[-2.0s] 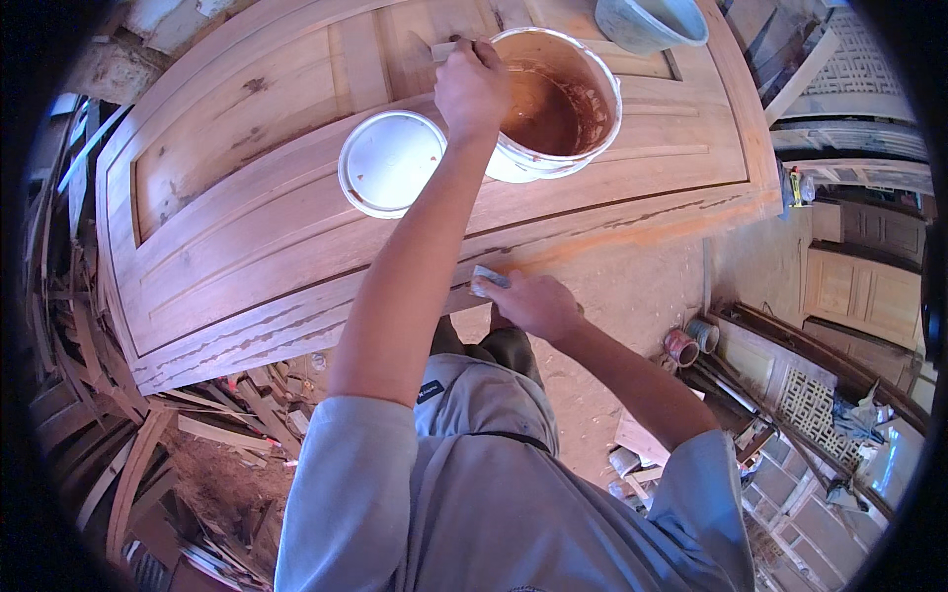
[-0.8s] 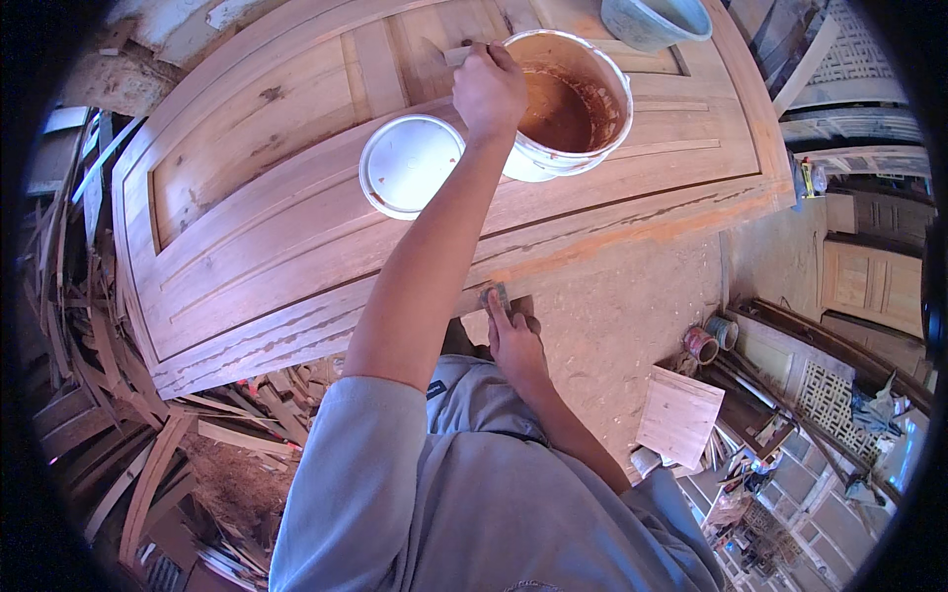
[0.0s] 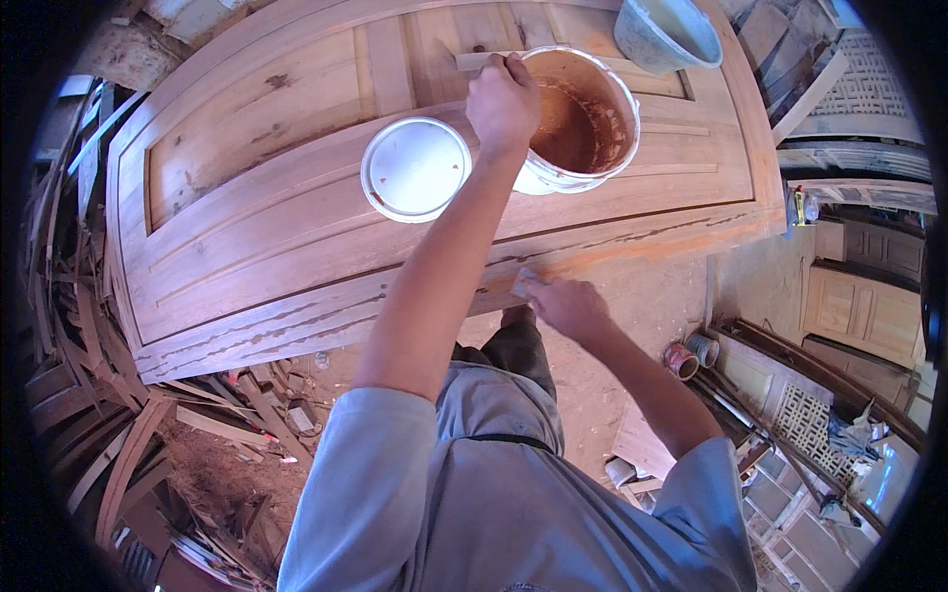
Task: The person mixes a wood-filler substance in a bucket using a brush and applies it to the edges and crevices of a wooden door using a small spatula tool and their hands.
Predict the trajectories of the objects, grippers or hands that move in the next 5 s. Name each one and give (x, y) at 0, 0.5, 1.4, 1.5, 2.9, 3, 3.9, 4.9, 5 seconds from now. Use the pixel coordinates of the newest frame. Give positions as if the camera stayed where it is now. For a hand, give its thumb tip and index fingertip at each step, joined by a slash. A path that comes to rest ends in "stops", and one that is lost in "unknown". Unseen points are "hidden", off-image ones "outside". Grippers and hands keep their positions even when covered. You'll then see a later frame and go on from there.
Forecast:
metal putty knife: (529, 284) (690, 254) (605, 131) (609, 127) (604, 119) (601, 123) (632, 231) (498, 298) (494, 298)
left hand: (516, 57)/(510, 72) (509, 60)/(504, 76) (499, 66)/(493, 72) (499, 66)/(492, 71) (493, 70)/(486, 76) (493, 70)/(487, 76) (281, 236)/(282, 225) (277, 273)/(257, 269) (277, 273)/(257, 270)
right hand: (537, 301)/(528, 286) (687, 230)/(681, 199) (583, 145)/(584, 158) (584, 141)/(588, 155) (632, 146)/(626, 115) (637, 151)/(627, 124) (654, 222)/(606, 199) (494, 314)/(497, 288) (491, 313)/(493, 287)

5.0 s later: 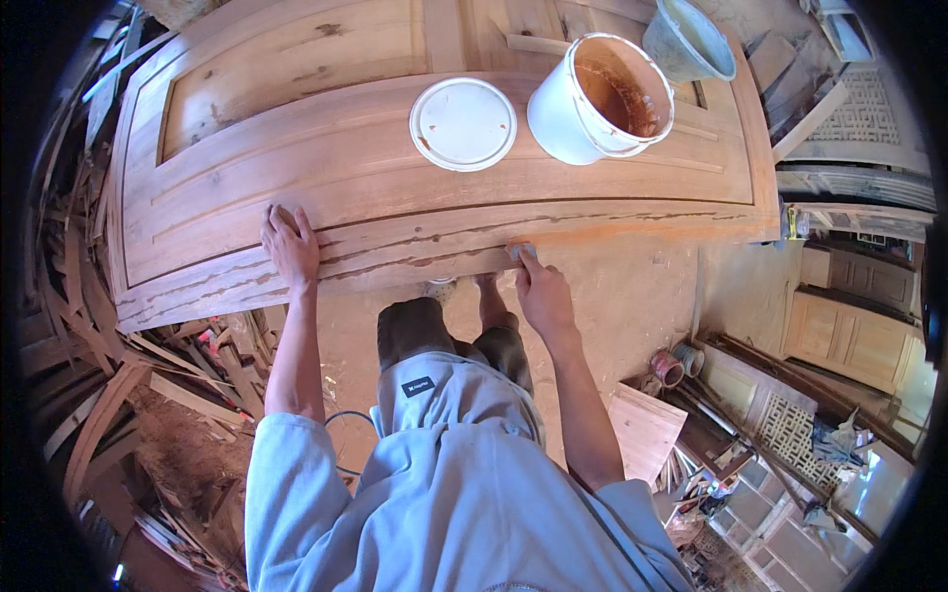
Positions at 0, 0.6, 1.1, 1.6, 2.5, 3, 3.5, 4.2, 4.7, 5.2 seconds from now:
metal putty knife: (523, 256) (506, 259) (488, 257) (479, 271) (547, 245) (473, 266) (457, 273) (431, 286) (490, 250) (435, 269)
right hand: (519, 270)/(522, 246) (501, 277)/(506, 252) (481, 276)/(488, 249) (473, 289)/(476, 263) (552, 259)/(545, 239) (466, 283)/(474, 256) (452, 289)/(458, 261) (427, 302)/(427, 272) (498, 265)/(490, 250) (436, 291)/(440, 259)

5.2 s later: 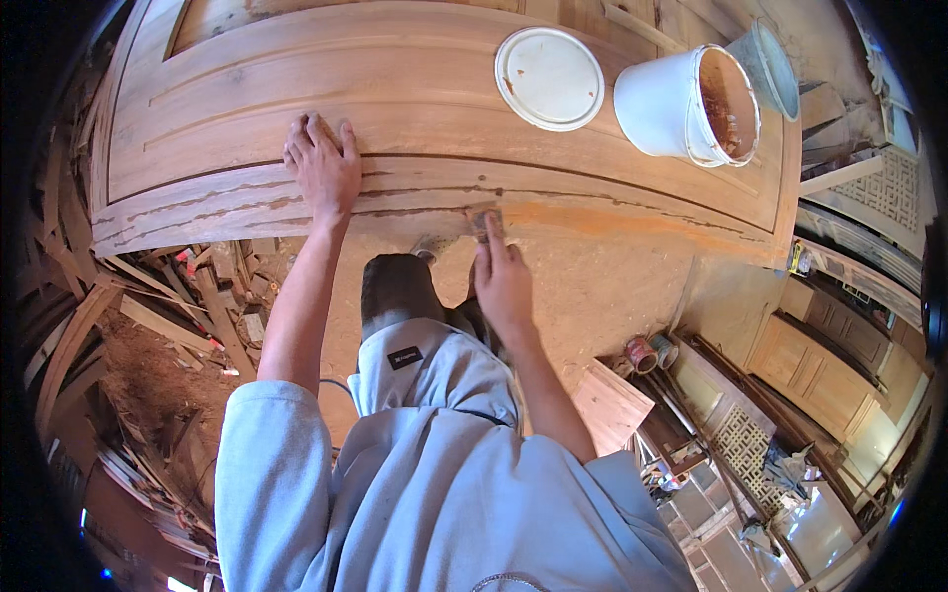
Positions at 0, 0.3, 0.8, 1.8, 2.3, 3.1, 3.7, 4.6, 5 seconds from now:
metal putty knife: (486, 226) (475, 238) (446, 216) (532, 225) (456, 237) (432, 231) (403, 230) (460, 218) (417, 246)
left hand: (347, 127)/(315, 117) (346, 127)/(314, 117) (348, 125)/(314, 116) (319, 127)/(291, 109) (207, 150)/(180, 153) (209, 141)/(182, 145) stops
right hand: (483, 250)/(494, 217) (469, 255)/(477, 224) (442, 245)/(450, 212) (534, 244)/(530, 215) (451, 265)/(465, 232) (421, 249)/(434, 220) (402, 245)/(413, 213) (468, 233)/(464, 214) (414, 247)/(424, 216)

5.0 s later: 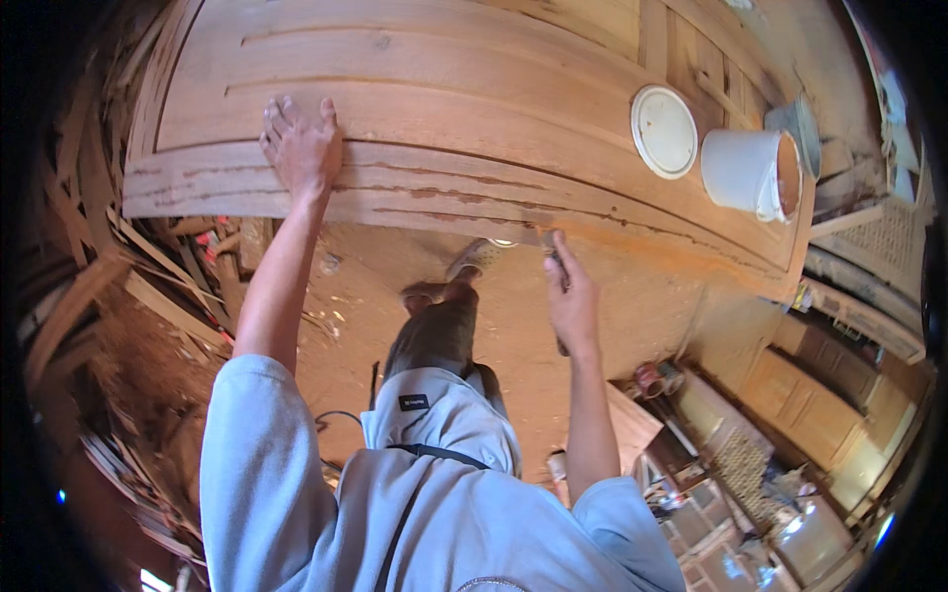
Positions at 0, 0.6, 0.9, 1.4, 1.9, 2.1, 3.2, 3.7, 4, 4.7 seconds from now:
metal putty knife: (554, 259) (517, 231) (508, 232) (494, 227) (489, 227) (529, 232) (474, 231) (457, 233) (440, 236) (531, 229)
right hand: (553, 260)/(562, 233) (508, 250)/(525, 225) (498, 253)/(515, 225) (480, 248)/(500, 221) (496, 243)/(487, 221) (537, 246)/(529, 225) (462, 250)/(480, 222) (443, 255)/(465, 222) (429, 260)/(445, 227) (533, 246)/(528, 223)

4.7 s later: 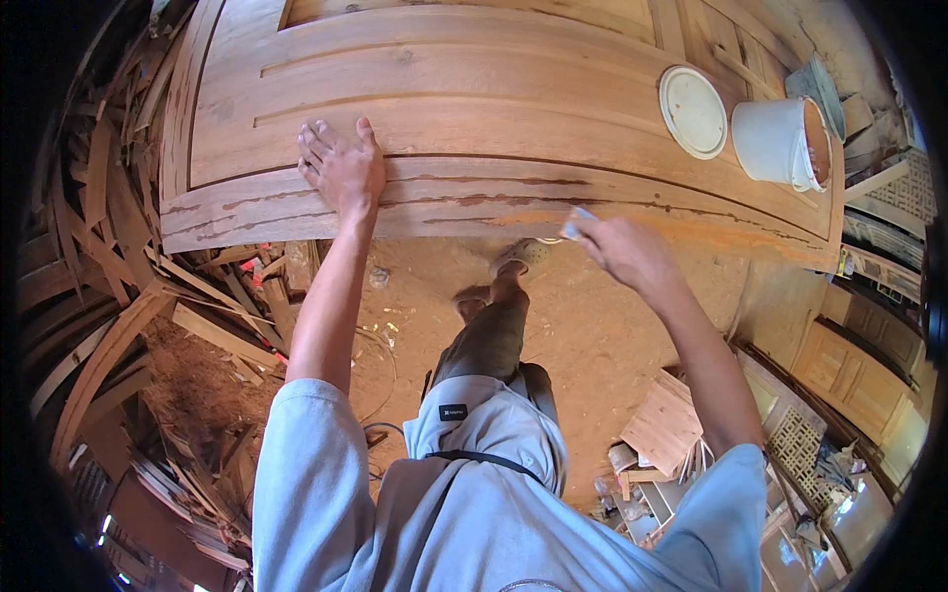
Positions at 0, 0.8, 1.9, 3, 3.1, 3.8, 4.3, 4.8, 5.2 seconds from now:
metal putty knife: (579, 226) (483, 246) (468, 236) (457, 231) (453, 238) (436, 236) (565, 252) (570, 375) (682, 273)
left hand: (363, 122)/(314, 123) (366, 127)/(316, 126) (372, 125)/(323, 122) (373, 125)/(323, 121) (373, 126)/(322, 122) (372, 127)/(324, 123) (375, 128)/(327, 124) (362, 127)/(316, 123) (325, 171)/(292, 170)
right hand: (583, 242)/(575, 220) (479, 265)/(488, 230) (474, 253)/(468, 230) (445, 254)/(462, 221) (439, 257)/(456, 224) (437, 260)/(433, 230) (561, 268)/(570, 233) (600, 354)/(582, 353) (683, 278)/(670, 283)

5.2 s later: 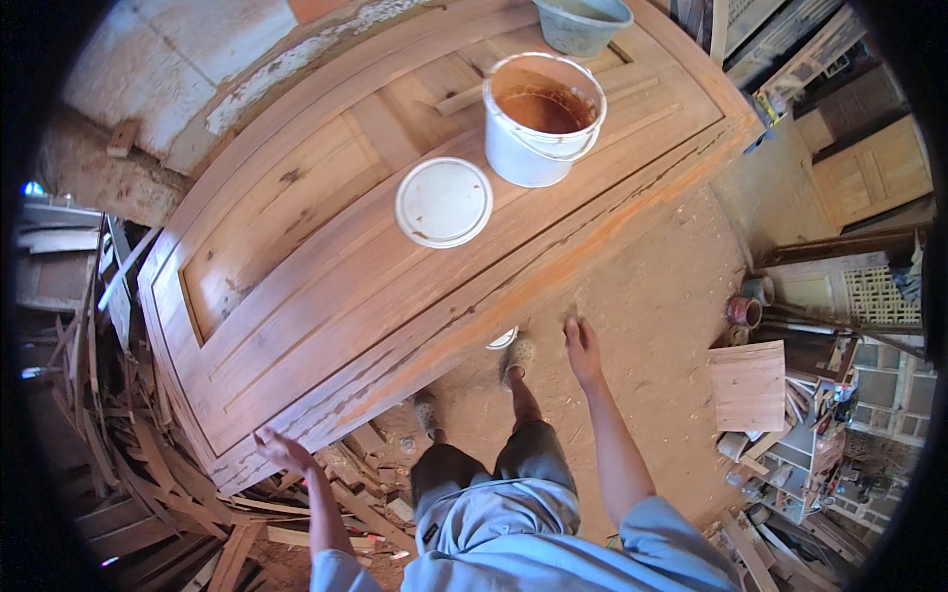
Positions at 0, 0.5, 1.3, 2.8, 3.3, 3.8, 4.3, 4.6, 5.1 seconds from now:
metal putty knife: (570, 318) (566, 328) (559, 285) (568, 117) (578, 99) (566, 103) (566, 90) (576, 91) (585, 89)
left hand: (269, 426)/(257, 431) (437, 482)/(438, 482) (494, 480)/(498, 475) (508, 400)/(511, 398) stops
right hand: (573, 323)/(567, 335) (563, 328)/(565, 332) (569, 281)/(579, 278) (578, 114)/(577, 123) (603, 86)/(594, 97) (593, 107)/(594, 97) (598, 102)/(591, 86) (603, 107)/(599, 91) (598, 110)/(594, 88)

